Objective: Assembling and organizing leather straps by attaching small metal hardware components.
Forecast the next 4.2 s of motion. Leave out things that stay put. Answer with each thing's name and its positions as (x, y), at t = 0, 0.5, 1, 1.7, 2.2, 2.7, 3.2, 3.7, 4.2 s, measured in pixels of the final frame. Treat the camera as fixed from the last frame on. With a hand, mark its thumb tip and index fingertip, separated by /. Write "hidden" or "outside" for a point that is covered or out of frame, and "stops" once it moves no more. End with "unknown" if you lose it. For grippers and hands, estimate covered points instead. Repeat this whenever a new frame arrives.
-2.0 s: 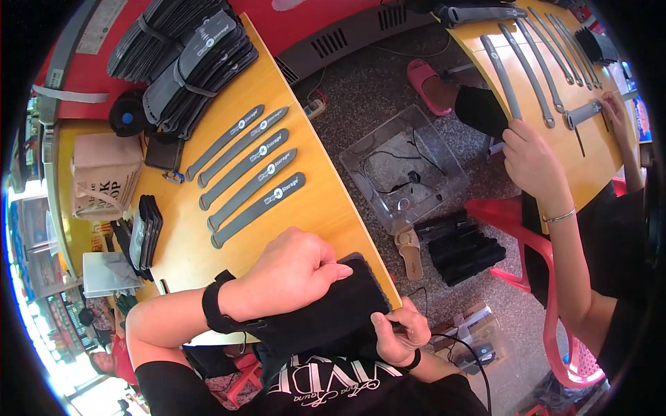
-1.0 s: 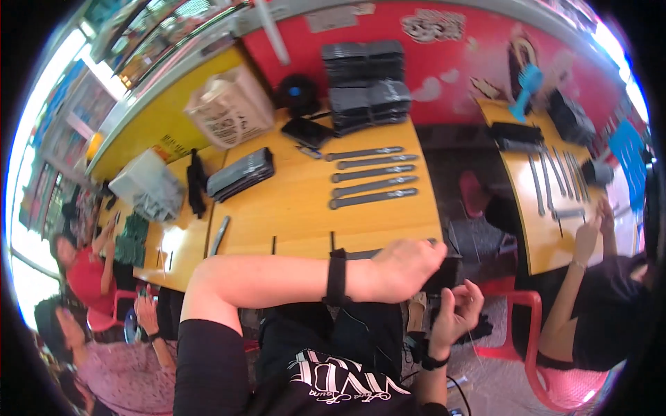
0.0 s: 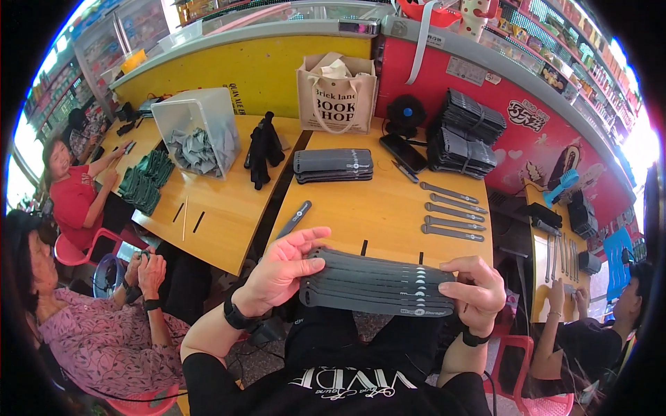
black fabric backing sheet: (456, 276) (423, 248) (328, 148) stops
fanned set of gray straps: (377, 285) (467, 299) (454, 291) (447, 293) (454, 290) (365, 259) (317, 251) stops
thin metal pin tool: hidden hidden hidden hidden hidden (429, 256) (355, 263) (357, 266) (362, 268)
left hand: (322, 262)/(332, 236) (346, 220)/(349, 227) (288, 151)/(280, 158) (278, 153)/(269, 158) (392, 293)/(391, 267) (362, 266)/(364, 254) (321, 258)/(317, 249) (320, 259)/(311, 250) (321, 262)/(310, 249)
right hand: (454, 293)/(446, 287) (486, 275)/(494, 258) (484, 287)/(496, 281) (480, 293)/(491, 294) (493, 301)/(501, 301) (428, 278)/(431, 258) (378, 281)/(366, 253) (363, 273)/(353, 259) (370, 278)/(364, 265)

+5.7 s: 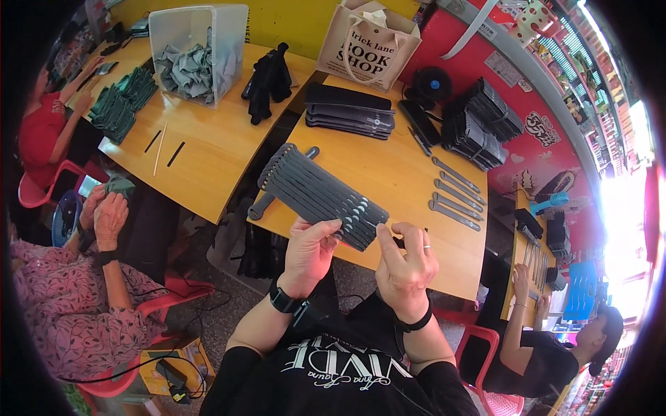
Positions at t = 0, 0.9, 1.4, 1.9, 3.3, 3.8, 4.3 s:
fanned set of gray straps: (322, 196) (326, 193) (331, 194) (133, 153) hidden hidden hidden
thin metal pin tool: (376, 226) hidden hidden (392, 260) hidden (489, 244) hidden
left hand: (336, 222)/(326, 211) (334, 222)/(327, 210) (334, 222)/(326, 209) (149, 158)/(144, 151) (184, 175)/(194, 168) (416, 253)/(416, 237) (431, 233)/(440, 203)
right hand: (387, 247)/(383, 227) (365, 243)/(364, 226) (363, 243)/(365, 226) (410, 273)/(404, 263) (460, 326)/(472, 327) (489, 249)/(490, 244) (484, 238)/(484, 221)

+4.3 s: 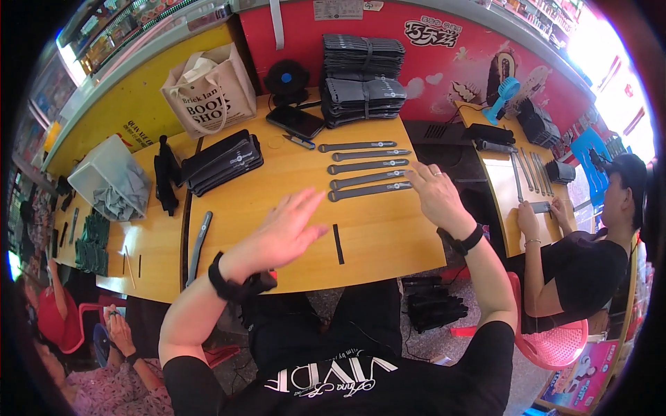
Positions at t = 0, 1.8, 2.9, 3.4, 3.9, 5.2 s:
stacked bundle of gray straps: (198, 248) (198, 248) (206, 238) (198, 261) (282, 308) (309, 289)
left hand: (321, 236)/(321, 198) (350, 212)/(345, 175) (208, 254)/(202, 249) (200, 283)/(197, 266) (275, 309)/(278, 296) (177, 166)/(179, 163)
right hand: (423, 192)/(411, 175) (415, 186)/(403, 170) (294, 299)/(267, 288) (285, 293)/(272, 275) (291, 317)/(289, 317) (328, 278)/(324, 271)

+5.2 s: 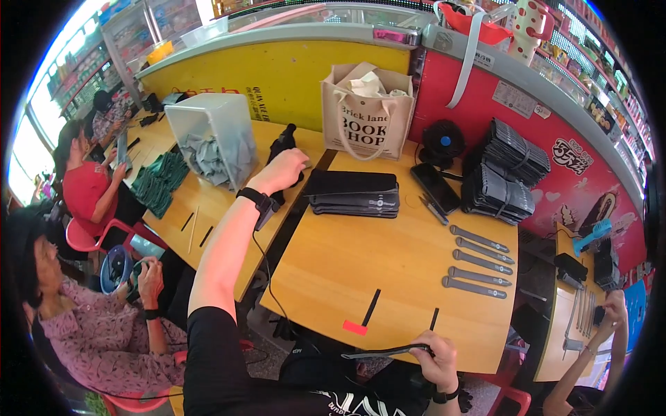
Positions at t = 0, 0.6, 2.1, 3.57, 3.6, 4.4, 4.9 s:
stacked bundle of gray straps: (390, 352) (391, 347) (388, 372) (397, 354) (400, 353) (380, 380) (379, 382)
thin metal pin tool: hidden hidden (414, 348) (403, 357) (403, 357) (404, 359) hidden
left hand: (302, 163)/(304, 160) (311, 176)/(307, 178) (398, 345)/(413, 346) (386, 353)/(395, 344) (384, 352)/(394, 342) (397, 354)/(404, 354) (395, 365)/(401, 367)
right hand: (412, 349)/(414, 344) (423, 340)/(423, 334) (418, 360)/(420, 352) (414, 369)/(416, 362) (412, 367)/(415, 363) (402, 364)/(412, 368) (399, 382)/(405, 378)

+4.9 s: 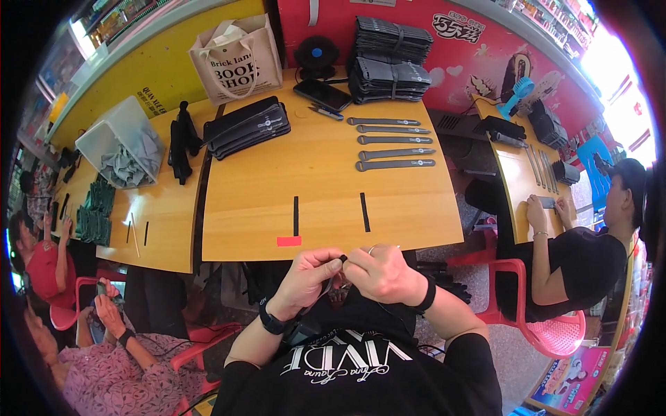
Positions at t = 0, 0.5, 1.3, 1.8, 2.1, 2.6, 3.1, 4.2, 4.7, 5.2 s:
stacked bundle of gray straps: (329, 282) (324, 290) (271, 271) (202, 270) (260, 269) (292, 273) (307, 274) (325, 273) (332, 253) (272, 287)
single gray logo strap: hidden hidden hidden (443, 201) (410, 189) (411, 186) (411, 178) stops
thin metal pin tool: hidden hidden (364, 278) hidden hidden hidden hidden (337, 242) (341, 253) hidden
left hand: (340, 260)/(349, 262) (328, 269)/(341, 263) (241, 224)/(256, 231) (166, 239)/(176, 234) (232, 226)/(250, 230) (286, 236)/(298, 233) (311, 240)/(322, 235) (323, 238)/(337, 241) (330, 250)/(335, 256) (327, 275)/(328, 270)
right hand: (355, 278)/(357, 270) (346, 277)/(353, 274) (330, 325)/(329, 318) (469, 197)/(468, 213) (447, 185)/(452, 197) (423, 211)/(420, 189) (423, 204)/(419, 187) (345, 255)/(342, 249) (354, 265)/(349, 252) (361, 269)/(360, 263)

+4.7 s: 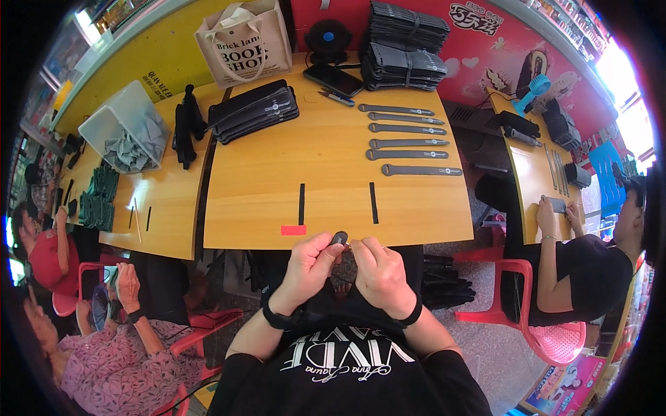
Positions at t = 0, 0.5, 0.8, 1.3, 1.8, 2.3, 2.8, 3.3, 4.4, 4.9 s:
stacked bundle of gray straps: (337, 245) (274, 278) (350, 248) (335, 263) (331, 286) (325, 282) (175, 255) (287, 251) (374, 179) (377, 172)
single gray logo strap: hidden hidden hidden hidden hidden hidden (426, 219) (422, 187) (430, 188) (431, 190)
thin metal pin tool: (347, 245) hidden hidden hidden hidden (396, 254) hidden hidden hidden hidden
left hand: (336, 242)/(341, 249) (331, 268)/(332, 262) (346, 246)/(357, 241) (335, 243)/(342, 241) (344, 250)/(355, 251) (321, 254)/(329, 260) (128, 226)/(132, 232) (289, 221)/(291, 221) (377, 183)/(382, 171) (382, 173)/(385, 157)
right hand: (359, 258)/(356, 245) (367, 263)/(366, 257) (363, 251)/(370, 256) (345, 255)/(355, 261) (365, 268)/(367, 258) (342, 283)/(356, 285) (461, 235)/(474, 243) (457, 193)/(461, 202) (407, 211)/(400, 192) (408, 219)/(400, 198)

